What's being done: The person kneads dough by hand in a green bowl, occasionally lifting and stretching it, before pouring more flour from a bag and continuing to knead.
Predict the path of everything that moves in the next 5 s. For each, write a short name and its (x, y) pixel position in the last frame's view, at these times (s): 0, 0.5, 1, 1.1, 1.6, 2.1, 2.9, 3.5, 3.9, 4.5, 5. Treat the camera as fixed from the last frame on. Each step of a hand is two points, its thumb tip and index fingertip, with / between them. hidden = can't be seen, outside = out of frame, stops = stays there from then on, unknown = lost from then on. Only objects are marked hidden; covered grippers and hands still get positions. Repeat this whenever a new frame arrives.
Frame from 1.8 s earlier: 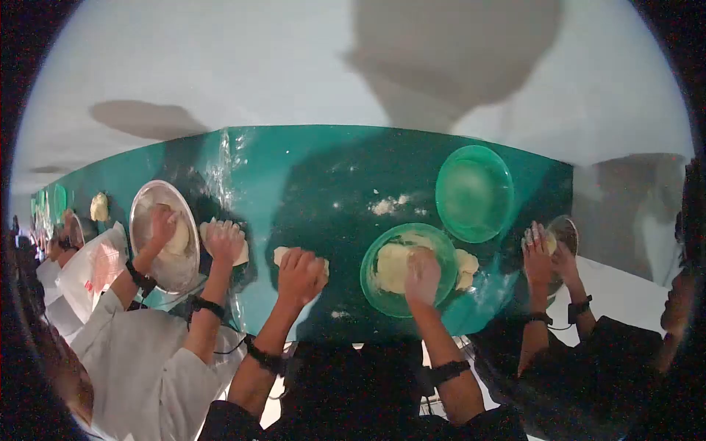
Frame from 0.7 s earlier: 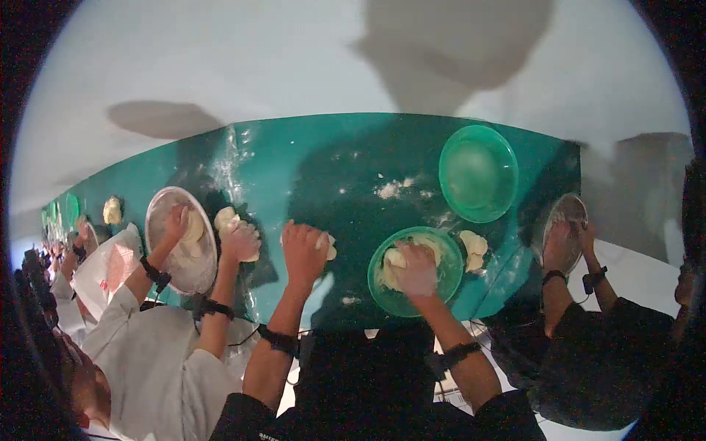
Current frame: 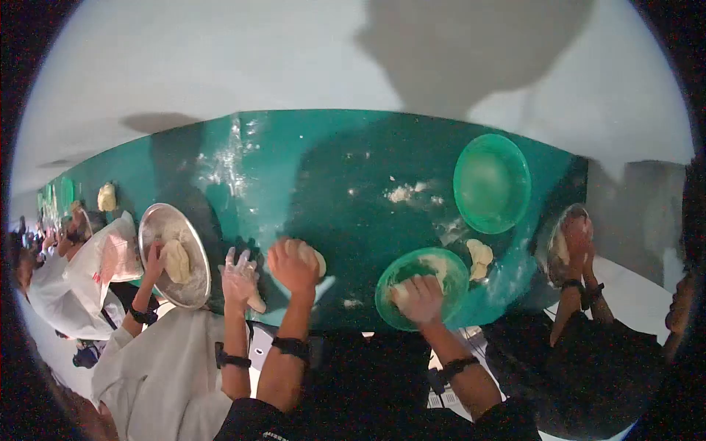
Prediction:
smooth pale dough lump: (302, 260) (301, 250) (307, 266) (308, 271) (326, 250) (323, 261) (323, 251) (325, 229) (319, 235) (324, 259) (312, 248)
floury dough lump: (410, 294) (411, 282) (413, 309) (415, 308) (397, 269) (399, 283) (399, 270) (393, 256) (393, 260) (396, 264) (398, 265)
green plastic bowl with flour: (422, 289) (421, 286) (427, 310) (427, 311) (407, 273) (407, 288) (405, 253) (404, 256) (405, 256) (405, 260) (402, 262)
left hand: (305, 246)/(297, 242) (303, 222)/(299, 223) (324, 265)/(320, 250) (327, 266)/(322, 255) (336, 257)/(341, 238) (339, 270)/(332, 259) (333, 256)/(327, 246) (350, 224)/(341, 225) (321, 237)/(313, 229) (343, 278)/(343, 249) (318, 233)/(304, 224)
right hand: (394, 291)/(407, 283) (396, 268)/(402, 260) (406, 293)/(422, 286) (402, 301)/(418, 287) (380, 263)/(395, 251) (380, 284)/(388, 277) (396, 269)/(405, 260) (373, 252)/(379, 246) (378, 255)/(389, 245) (398, 251)/(412, 234) (393, 270)/(396, 246)

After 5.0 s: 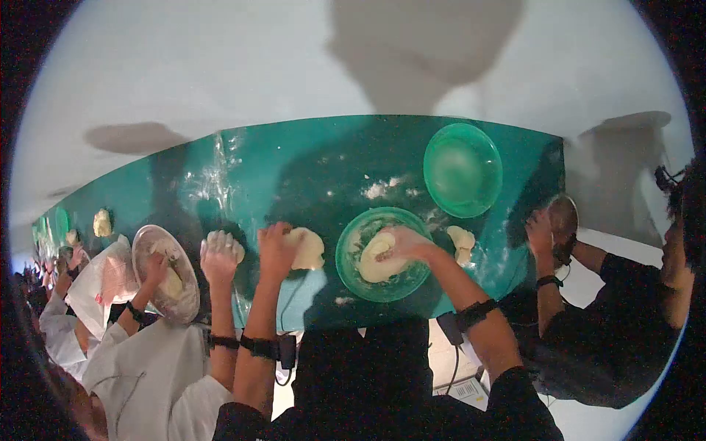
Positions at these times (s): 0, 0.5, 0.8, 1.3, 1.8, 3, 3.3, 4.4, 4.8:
smooth pale dough lump: (299, 249) (317, 239) (306, 245) (308, 248) (303, 247) (302, 243) (305, 244) (300, 244) (299, 233)
floury dough lump: (382, 257) (378, 255) (381, 258) (377, 265) (377, 258) (374, 241) (377, 232) (389, 230) (404, 236)
green plastic bowl with flour: (385, 254) (384, 253) (383, 254) (383, 260) (383, 259) (380, 238) (389, 218) (398, 229) (402, 233)
left hand: (302, 234)/(289, 227) (317, 223)/(316, 213) (313, 246)/(317, 229) (322, 238)/(318, 230) (319, 237)/(317, 225) (331, 243)/(322, 235) (331, 234)/(321, 230) (326, 241)/(320, 231) (307, 228)/(304, 222)
right hand: (377, 261)/(378, 240) (368, 244)/(363, 233) (378, 253)/(376, 236) (359, 262)/(367, 251) (363, 246)/(368, 242) (359, 234)/(360, 221) (381, 233)/(386, 222) (378, 238)/(374, 217) (387, 224)/(389, 206)

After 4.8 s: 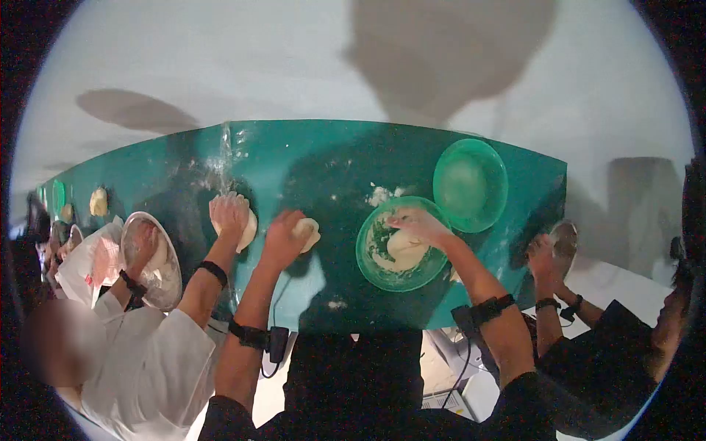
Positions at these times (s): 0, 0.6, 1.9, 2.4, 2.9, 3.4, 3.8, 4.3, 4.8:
smooth pale dough lump: (300, 234) (305, 224) (314, 232) (312, 263) (308, 238) (311, 272) (304, 246) (322, 236) (319, 250)
floury dough lump: (406, 247) (403, 266) (385, 256) (386, 269) (379, 267) (387, 288) (383, 278) (385, 242) (382, 261)
green plastic bowl with flour: (404, 244) (409, 267) (395, 256) (394, 262) (388, 269) (400, 277) (398, 273) (399, 242) (398, 250)
left hand: (309, 230)/(307, 223) (317, 210)/(309, 206) (329, 210)/(323, 213) (337, 261)/(330, 253) (338, 220)/(328, 228) (326, 274)/(317, 260) (331, 221)/(324, 232) (324, 230)/(320, 233) (342, 258)/(337, 239)
right hand: (390, 233)/(393, 216) (393, 253)/(390, 247) (373, 231)/(379, 233) (386, 253)/(393, 241) (367, 246)/(376, 244) (381, 281)/(392, 276) (368, 276)/(371, 268) (374, 231)/(384, 231) (369, 263)/(374, 255)

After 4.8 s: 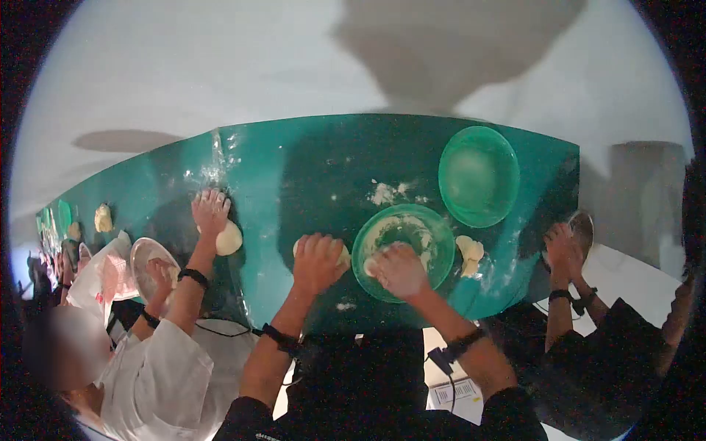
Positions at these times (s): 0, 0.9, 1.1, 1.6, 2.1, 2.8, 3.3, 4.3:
smooth pale dough lump: (321, 255) (314, 279) (314, 278) (307, 264) (296, 241) (296, 219) (304, 270) (304, 264)
floury dough lump: (386, 265) (399, 282) (404, 269) (410, 256) (403, 269) (398, 259) (394, 272) (379, 261)
green plastic bowl with flour: (403, 252) (409, 259) (411, 258) (422, 261) (412, 266) (408, 265) (403, 278) (392, 252)
left hand: (345, 261)/(339, 242) (325, 271)/(317, 265) (325, 264)/(317, 258) (316, 230)/(308, 242) (316, 241)/(309, 233) (322, 204)/(309, 209) (342, 284)/(333, 260) (352, 259)/(342, 250)
right hand: (373, 267)/(378, 258) (385, 282)/(394, 267) (386, 273)/(394, 253) (392, 241)/(401, 232) (395, 252)/(408, 245) (392, 239)/(396, 234) (387, 270)/(411, 251) (367, 256)/(372, 241)

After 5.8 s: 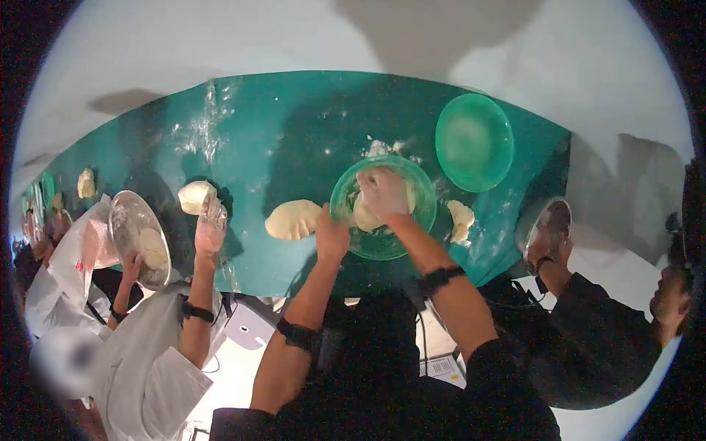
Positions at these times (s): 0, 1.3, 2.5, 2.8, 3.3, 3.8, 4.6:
smooth pale dough lump: (293, 219) (293, 219) (293, 219) (299, 217) (290, 136) stops
floury dough lump: (377, 205) (373, 195) (370, 197) (371, 202) (369, 202) (361, 207) (363, 195)
left hand: (341, 217)/(338, 210) (336, 210)/(327, 199) (330, 228)/(319, 207) (307, 231)/(305, 200) (311, 157)/(302, 134) (337, 201)/(329, 192) (333, 205)/(322, 191)
right hand: (359, 182)/(366, 174) (355, 174)/(362, 171) (344, 178)/(352, 173) (403, 197)/(408, 192) (378, 204)/(395, 180) (367, 196)/(373, 186) (352, 180)/(354, 173)

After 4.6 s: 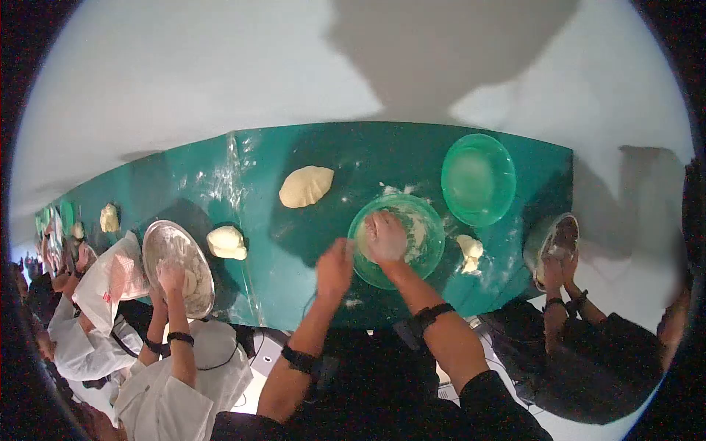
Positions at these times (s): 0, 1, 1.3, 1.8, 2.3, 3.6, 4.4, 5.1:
smooth pale dough lump: (306, 186) (456, 283) (445, 263) stops
floury dough lump: (378, 237) (380, 247) (380, 247) (344, 242) (365, 227) (369, 225) (371, 231) (362, 221)
green plastic bowl with flour: (396, 240) (398, 248) (391, 242) (361, 237) (373, 226) (378, 222) (378, 223) (372, 219)
left hand: (351, 248)/(341, 236) (362, 264)/(349, 261) (356, 261)/(354, 259) (324, 259)/(322, 260) (339, 211)/(331, 207) (338, 214)/(330, 212) (336, 214)/(332, 217) (332, 218)/(329, 223)
right hand: (368, 224)/(369, 219) (460, 290)/(459, 277) (470, 288)/(469, 283) (346, 263)/(355, 232) (360, 246)/(367, 211) (352, 212)/(351, 202) (356, 218)/(355, 213) (370, 215)/(376, 201)

